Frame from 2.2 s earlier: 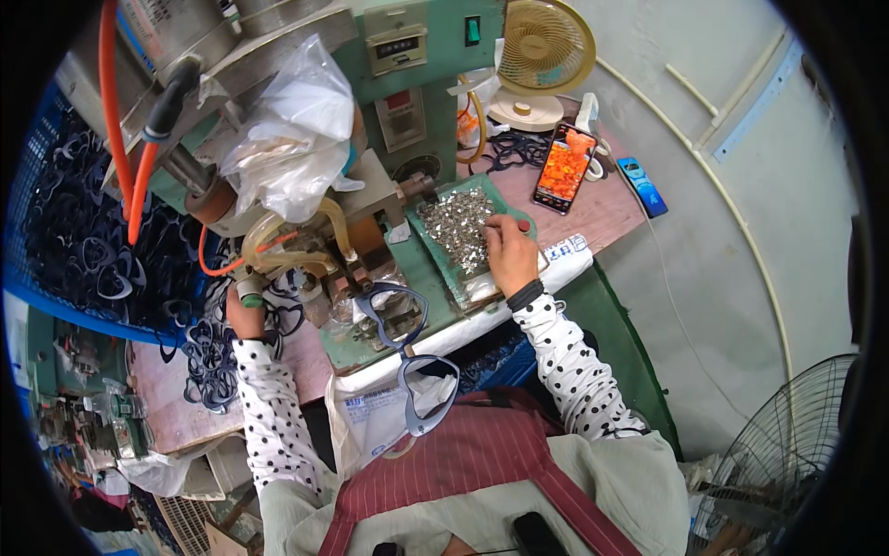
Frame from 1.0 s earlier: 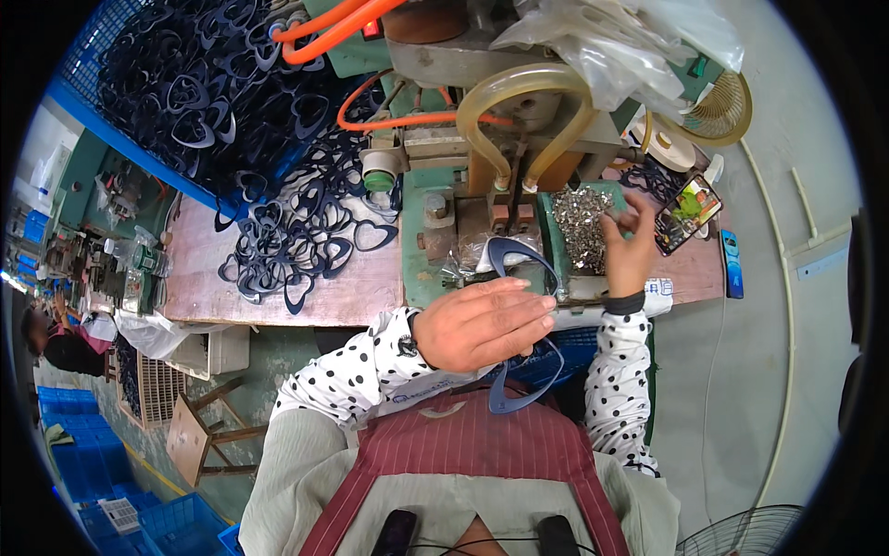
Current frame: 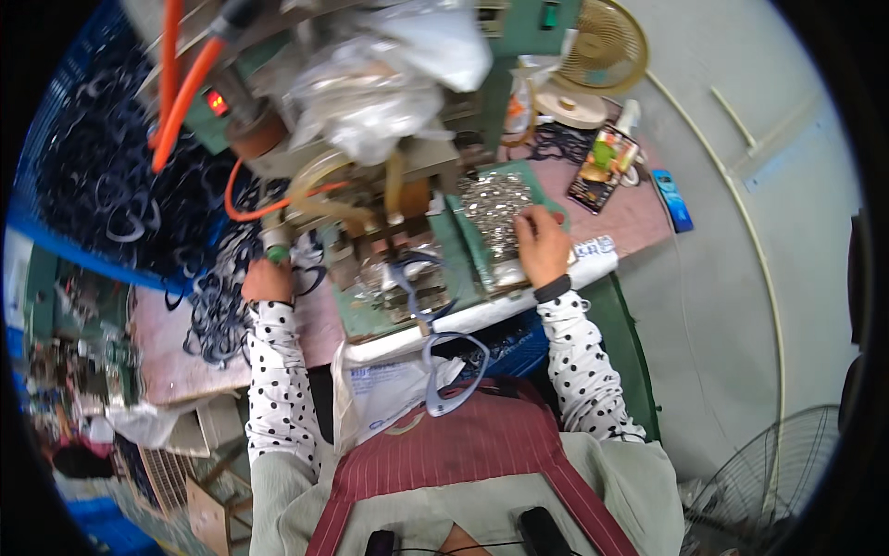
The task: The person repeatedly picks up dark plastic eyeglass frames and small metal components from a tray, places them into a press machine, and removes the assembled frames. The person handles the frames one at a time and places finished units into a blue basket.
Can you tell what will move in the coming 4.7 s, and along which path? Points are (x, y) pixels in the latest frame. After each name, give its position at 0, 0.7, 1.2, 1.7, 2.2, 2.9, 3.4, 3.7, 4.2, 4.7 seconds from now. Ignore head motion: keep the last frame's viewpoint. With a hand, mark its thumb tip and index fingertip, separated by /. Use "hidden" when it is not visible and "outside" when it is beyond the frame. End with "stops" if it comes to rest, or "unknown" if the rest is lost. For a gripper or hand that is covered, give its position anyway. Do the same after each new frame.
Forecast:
navy heart-shaped eyeglass frame: hidden (279, 273) (349, 311) (447, 327) (450, 322) (438, 328) (438, 328) (438, 328) hidden hidden
navy heart-shaped eyeglass frame: hidden hidden hidden hidden hidden hidden (206, 285) (204, 258) (263, 253) (323, 281)
left hand: (288, 257)/(272, 264) (287, 262)/(280, 254) (348, 313)/(348, 290) (453, 337)/(461, 315) (453, 338)/(465, 317) (239, 313)/(236, 309) (217, 278)/(219, 257) (197, 270)/(200, 237) (276, 261)/(278, 231) (325, 288)/(318, 252)
right hand: (521, 219)/(524, 216) (494, 222)/(491, 215) (411, 250)/(426, 211) (520, 210)/(530, 188) (519, 221)/(529, 217) (525, 219)/(525, 213) (490, 224)/(490, 214) (438, 248)/(436, 226) (410, 252)/(429, 206) (412, 246)/(440, 195)

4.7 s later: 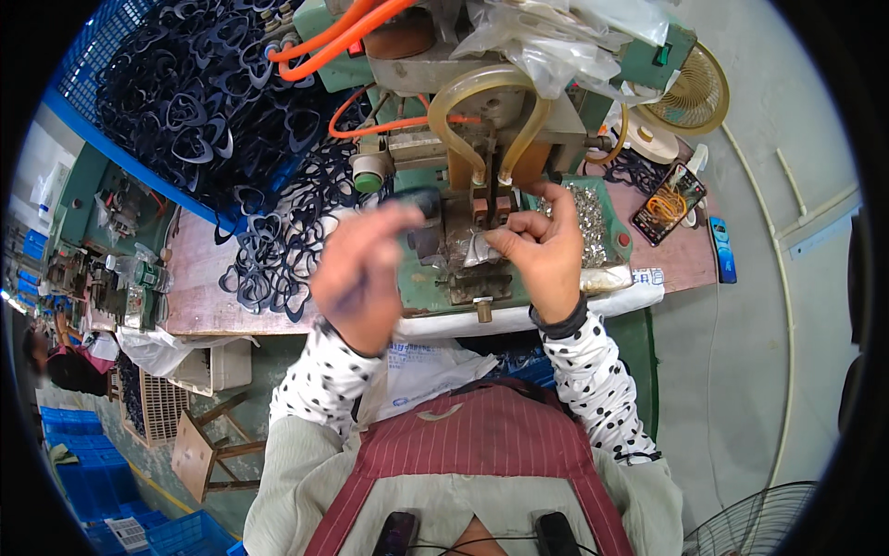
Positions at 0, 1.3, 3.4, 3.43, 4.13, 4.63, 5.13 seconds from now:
navy heart-shaped eyeglass frame: (382, 250) (539, 306) hidden hidden hidden hidden hidden
navy heart-shaped eyeglass frame: hidden hidden (359, 194) (361, 193) (362, 226) (512, 317) (519, 310)
left hand: (411, 252)/(412, 215) (301, 224)/(289, 213) (371, 194)/(374, 178) (372, 193)/(374, 178) (397, 221)/(393, 200) (512, 329)/(528, 301) (513, 332)/(530, 308)
right hand: (490, 233)/(523, 190) (599, 230)/(600, 227) (514, 244)/(513, 224) (512, 242)/(512, 221) (480, 232)/(515, 188) (598, 219)/(606, 203) (587, 227)/(590, 224)

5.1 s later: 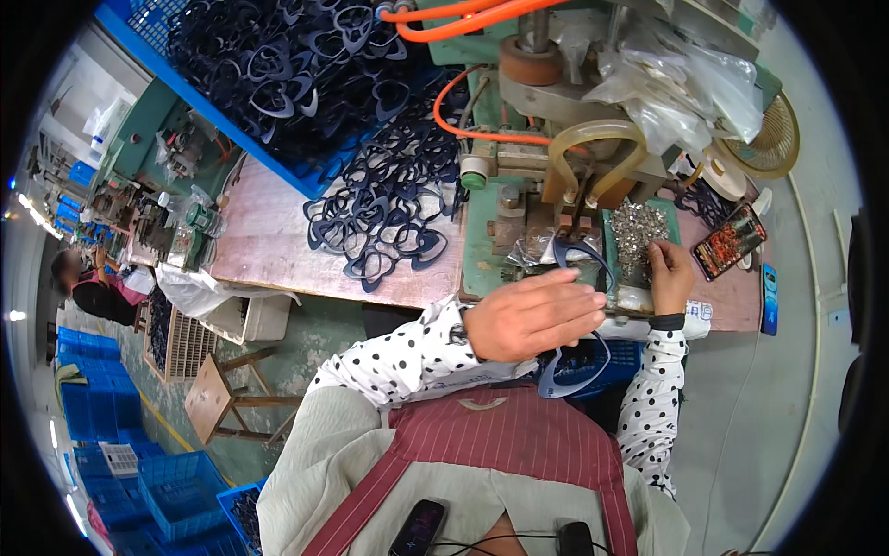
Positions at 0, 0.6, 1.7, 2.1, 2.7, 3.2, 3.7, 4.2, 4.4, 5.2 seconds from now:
navy heart-shaped eyeglass frame: (576, 317) (528, 310) hidden hidden hidden hidden hidden hidden hidden hidden
navy heart-shaped eyeglass frame: hidden hidden (435, 203) (465, 150) (578, 319) (579, 320) (567, 315) (567, 315) (567, 315) hidden
navy heart-shaped eyeglass frame: hidden hidden hidden hidden hidden hidden hidden hidden (360, 198) (569, 323)
left hand: (571, 337)/(595, 315) (363, 205)/(347, 193) (442, 210)/(441, 197) (455, 160)/(468, 150) (571, 334)/(591, 314) (567, 342)/(589, 320) (366, 204)/(362, 215) (353, 194)/(352, 192) (372, 190)/(358, 167) (569, 338)/(596, 314)
right hand: (651, 249)/(655, 247) (647, 248)/(651, 242) (601, 235)/(603, 220) (563, 234)/(590, 209) (658, 234)/(672, 222) (646, 252)/(650, 253) (649, 249)/(653, 246) (638, 239)/(638, 237) (612, 244)/(609, 230) (635, 220)/(659, 201)

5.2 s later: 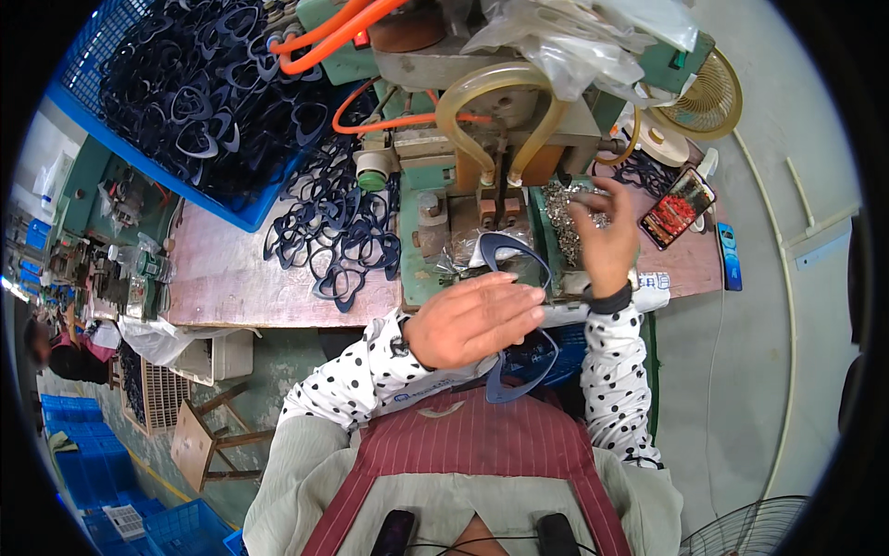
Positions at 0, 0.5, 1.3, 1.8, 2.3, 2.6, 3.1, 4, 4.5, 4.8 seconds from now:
navy heart-shaped eyeglass frame: (520, 318) (531, 312) (483, 312) (508, 320) hidden hidden hidden hidden hidden hidden
navy heart-shaped eyeglass frame: hidden hidden (310, 226) (482, 296) (502, 351) (522, 319) (527, 310) (482, 312) (503, 315) hidden
navy heart-shaped eyeglass frame: hidden hidden hidden hidden hidden hidden hidden hidden (384, 243) (426, 290)
left hand: (516, 337)/(538, 310) (523, 335)/(541, 306) (324, 224)/(324, 238) (498, 312)/(521, 298) (500, 356)/(527, 345) (514, 327)/(541, 316) (519, 330)/(541, 320) (351, 217)/(355, 222) (380, 236)/(376, 223) (439, 295)/(448, 272)
right hand: (572, 205)/(595, 182) (596, 237)/(602, 237) (598, 232)/(601, 226) (526, 245)/(528, 221) (496, 234)/(527, 193) (596, 220)/(614, 200) (593, 233)/(599, 233) (597, 231)/(600, 228) (519, 247)/(524, 221) (496, 235)/(530, 195)

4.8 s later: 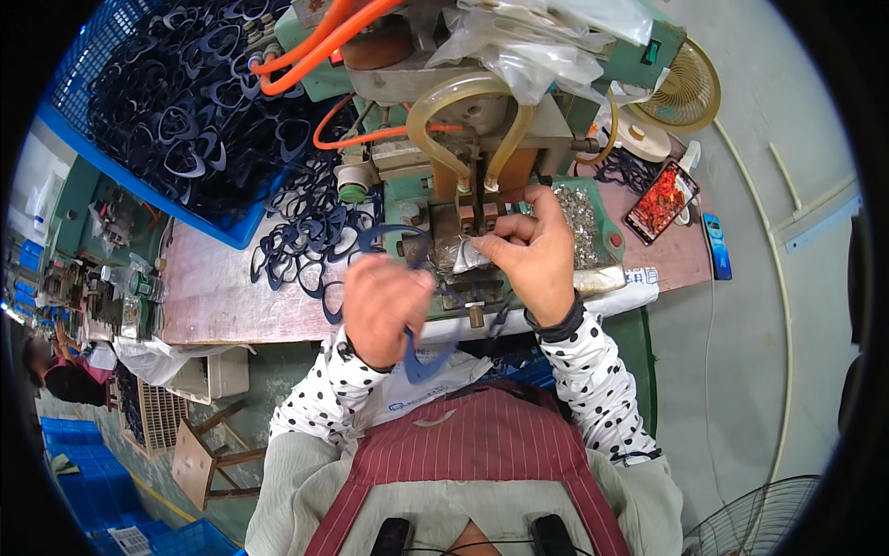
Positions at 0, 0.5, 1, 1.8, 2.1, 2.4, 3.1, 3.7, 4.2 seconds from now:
navy heart-shaped eyeglass frame: (410, 299) (502, 321) (493, 319) (493, 319) (493, 319) (494, 316) hidden hidden hidden
navy heart-shaped eyeglass frame: hidden hidden hidden hidden (323, 227) (347, 254) (507, 319) (516, 313) (516, 313)
left hand: (423, 303)/(430, 280) (511, 342)/(521, 311) (466, 341)/(469, 311) (353, 261)/(356, 254) (331, 228)/(337, 223) (345, 244)/(346, 226) (507, 338)/(519, 311) (415, 292)/(416, 283) (269, 242)/(264, 257)
right hand: (477, 241)/(509, 198) (580, 232)/(591, 217) (588, 232)/(591, 230) (580, 224)/(577, 222) (519, 245)/(514, 230) (483, 244)/(496, 214) (577, 228)/(590, 212) (584, 226)/(585, 224) (596, 223)/(596, 216)

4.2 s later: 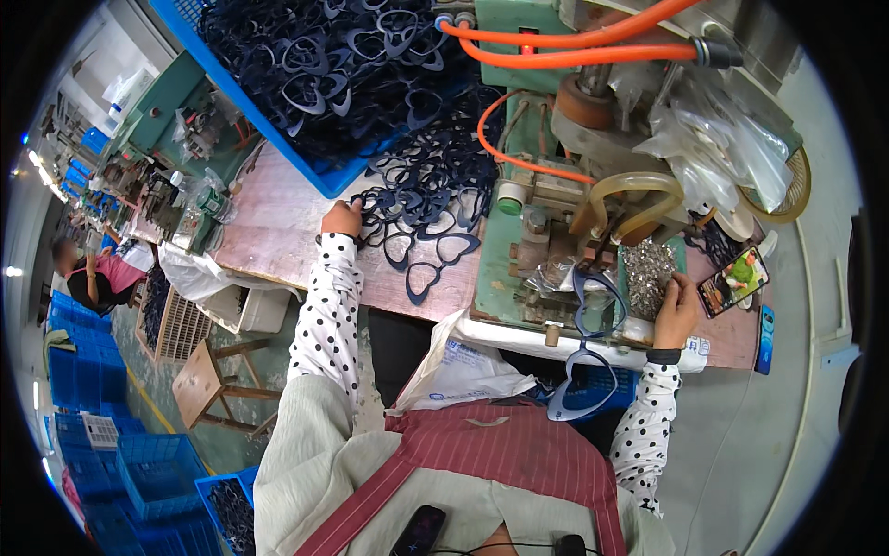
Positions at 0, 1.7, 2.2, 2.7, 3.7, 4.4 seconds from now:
navy heart-shaped eyeglass frame: hidden hidden hidden hidden (567, 343) (588, 346)
left hand: (358, 200)/(347, 213) (586, 361)/(610, 338) (436, 214)/(443, 206) (399, 204)/(408, 196) (563, 348)/(585, 339) (579, 359)/(604, 346)
right hand: (673, 282)/(674, 276) (649, 290)/(656, 286) (666, 281)/(667, 276) (665, 278)/(668, 273) (587, 266)/(620, 235) (650, 293)/(656, 291)

